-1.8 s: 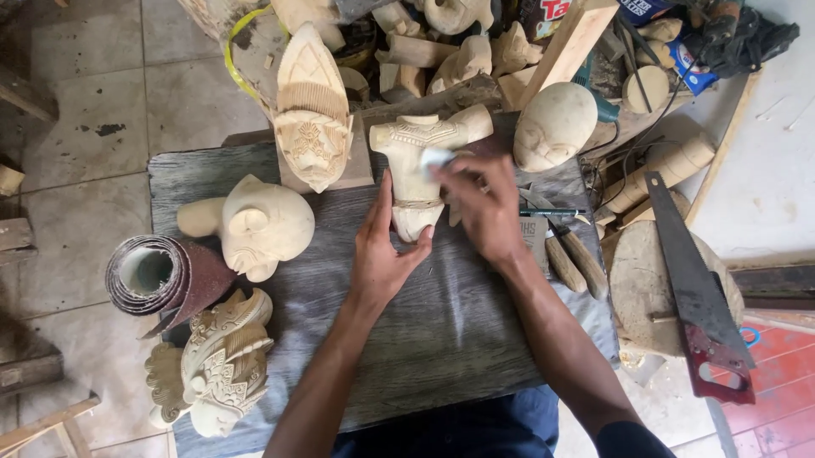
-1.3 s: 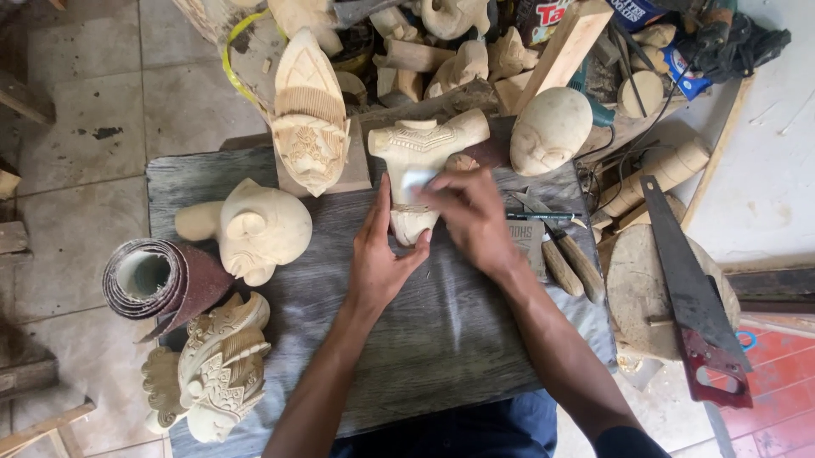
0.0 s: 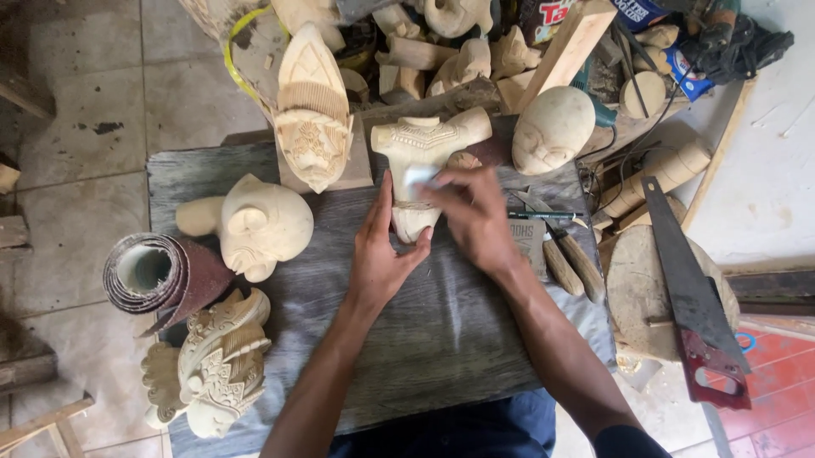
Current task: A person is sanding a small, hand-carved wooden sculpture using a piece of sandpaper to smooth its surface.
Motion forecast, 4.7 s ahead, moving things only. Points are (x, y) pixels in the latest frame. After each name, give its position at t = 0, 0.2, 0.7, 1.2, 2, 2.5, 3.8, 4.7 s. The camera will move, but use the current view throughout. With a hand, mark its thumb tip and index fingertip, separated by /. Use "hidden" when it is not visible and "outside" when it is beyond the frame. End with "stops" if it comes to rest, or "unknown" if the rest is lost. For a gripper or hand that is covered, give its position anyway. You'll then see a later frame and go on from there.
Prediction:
small folded pale sandpaper piece: (420, 179) (449, 153) (415, 185) (438, 166) (415, 187) (437, 167) (451, 160) (420, 187)
right hand: (440, 192)/(414, 188) (470, 169)/(444, 162) (434, 193)/(408, 193) (460, 177)/(430, 175) (436, 193)/(409, 193) (461, 176)/(434, 170) (472, 172)/(445, 165) (442, 194)/(415, 194)

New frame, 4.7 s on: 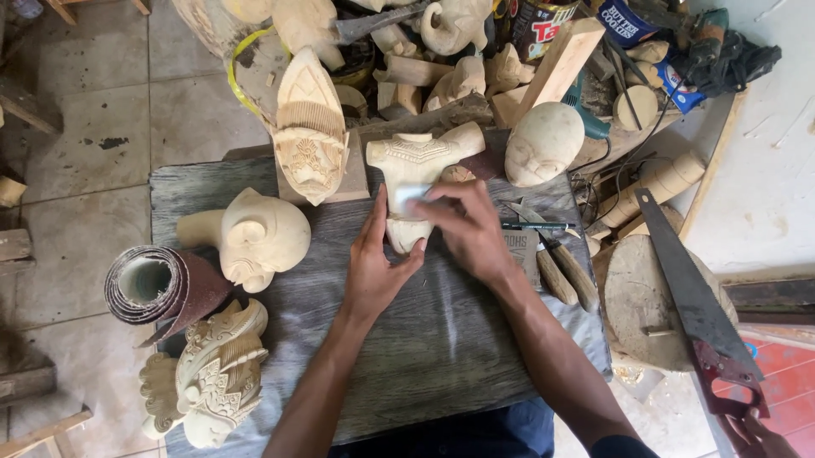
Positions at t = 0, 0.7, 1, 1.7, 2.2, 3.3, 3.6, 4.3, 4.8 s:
small folded pale sandpaper piece: (411, 198) (416, 190) (409, 201) (411, 196) (442, 165) (420, 186) (427, 179) (425, 182) (418, 191)
right hand: (433, 205)/(407, 206) (430, 203)/(408, 200) (428, 208)/(406, 207) (435, 205)/(410, 202) (457, 181)/(434, 175) (435, 199)/(412, 197) (444, 195)/(419, 188) (449, 193)/(426, 187) (436, 205)/(412, 201)

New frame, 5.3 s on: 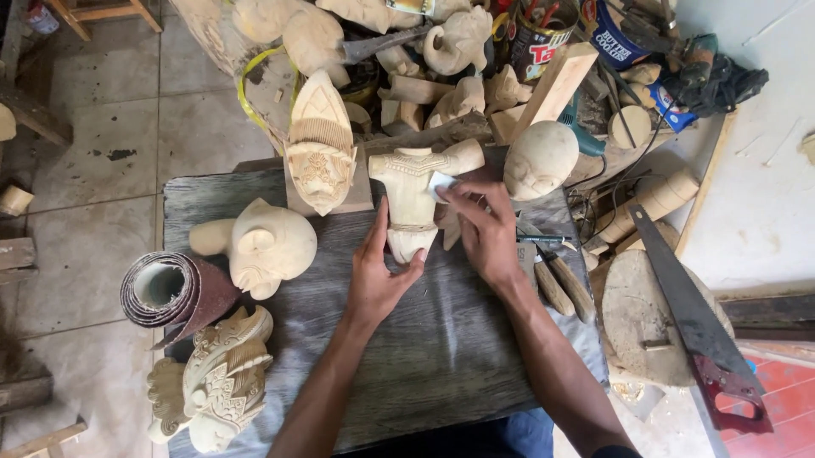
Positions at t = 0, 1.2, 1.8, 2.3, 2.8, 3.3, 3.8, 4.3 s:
small folded pale sandpaper piece: (442, 186) (410, 215) (409, 216) (432, 197) (431, 197) (427, 205) (423, 204) (431, 197)
left hand: (421, 254)/(383, 197) (424, 256)/(390, 200) (421, 254)/(377, 193) (428, 258)/(388, 200) (422, 255)/(389, 224) (422, 255)/(387, 221) stops
right hand: (461, 201)/(442, 192) (435, 221)/(415, 214) (431, 228)/(410, 222) (449, 212)/(426, 205) (445, 215)/(419, 208) (442, 216)/(422, 214) (440, 215)/(419, 212) (449, 204)/(428, 201)

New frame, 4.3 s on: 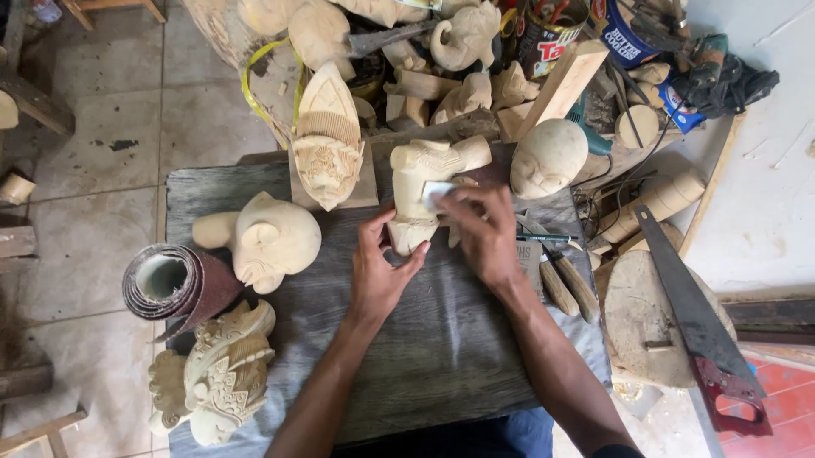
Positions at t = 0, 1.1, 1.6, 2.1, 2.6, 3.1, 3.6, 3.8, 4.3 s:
small folded pale sandpaper piece: (438, 195) (428, 202) (449, 184) (421, 210) (453, 183) (420, 208) (456, 180) (442, 189) (438, 194)
right hand: (456, 202)/(435, 198) (444, 215)/(416, 210) (468, 201)/(444, 194) (442, 220)/(421, 217) (468, 204)/(447, 190) (444, 219)/(420, 217) (470, 200)/(449, 188) (453, 206)/(430, 195) (455, 208)/(427, 200)

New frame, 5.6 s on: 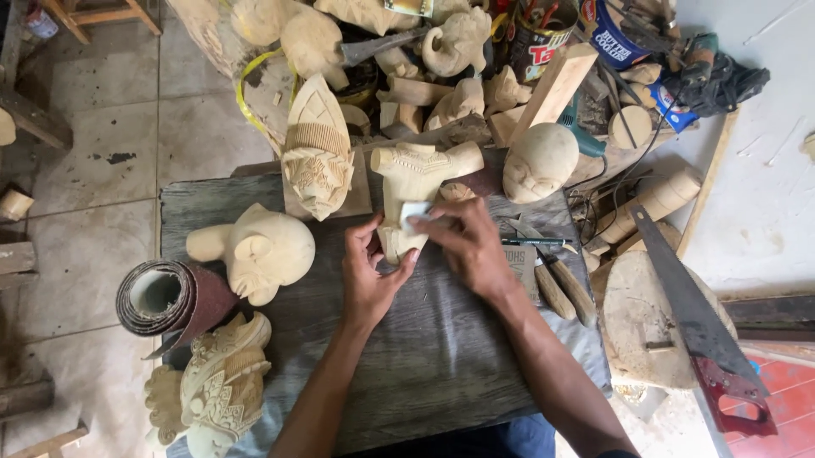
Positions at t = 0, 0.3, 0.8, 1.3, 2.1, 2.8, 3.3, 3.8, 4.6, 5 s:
small folded pale sandpaper piece: (414, 215) (415, 214) (424, 208) (409, 220) (433, 199) (412, 220) (415, 212) (434, 191) (431, 196) (421, 207)
right hand: (434, 227)/(414, 226) (437, 226)/(413, 224) (446, 218)/(420, 216) (432, 230)/(409, 228) (451, 215)/(430, 209) (433, 232)/(413, 230) (436, 225)/(415, 223) (456, 211)/(434, 201) (450, 212)/(425, 207) (434, 218)/(410, 212)

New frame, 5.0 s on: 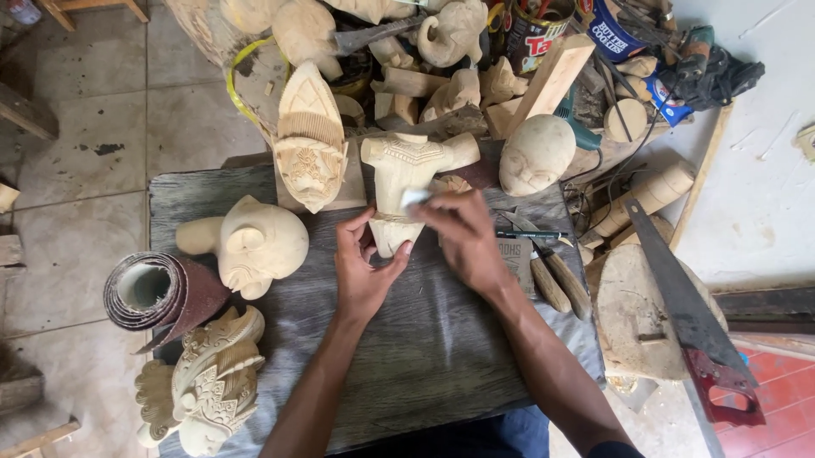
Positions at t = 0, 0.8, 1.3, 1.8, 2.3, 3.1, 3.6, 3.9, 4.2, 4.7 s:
small folded pale sandpaper piece: (415, 200) (408, 208) (413, 199) (397, 212) (415, 205) (412, 212) (403, 213) (402, 216) (418, 211) (401, 215)
right hand: (429, 211)/(405, 206) (432, 216)/(408, 216) (431, 214)/(407, 211) (421, 227)/(398, 223) (428, 219)/(419, 216) (436, 210)/(421, 208) (429, 218)/(413, 217) (429, 219)/(414, 220) (442, 217)/(427, 214) (429, 220)/(412, 222)

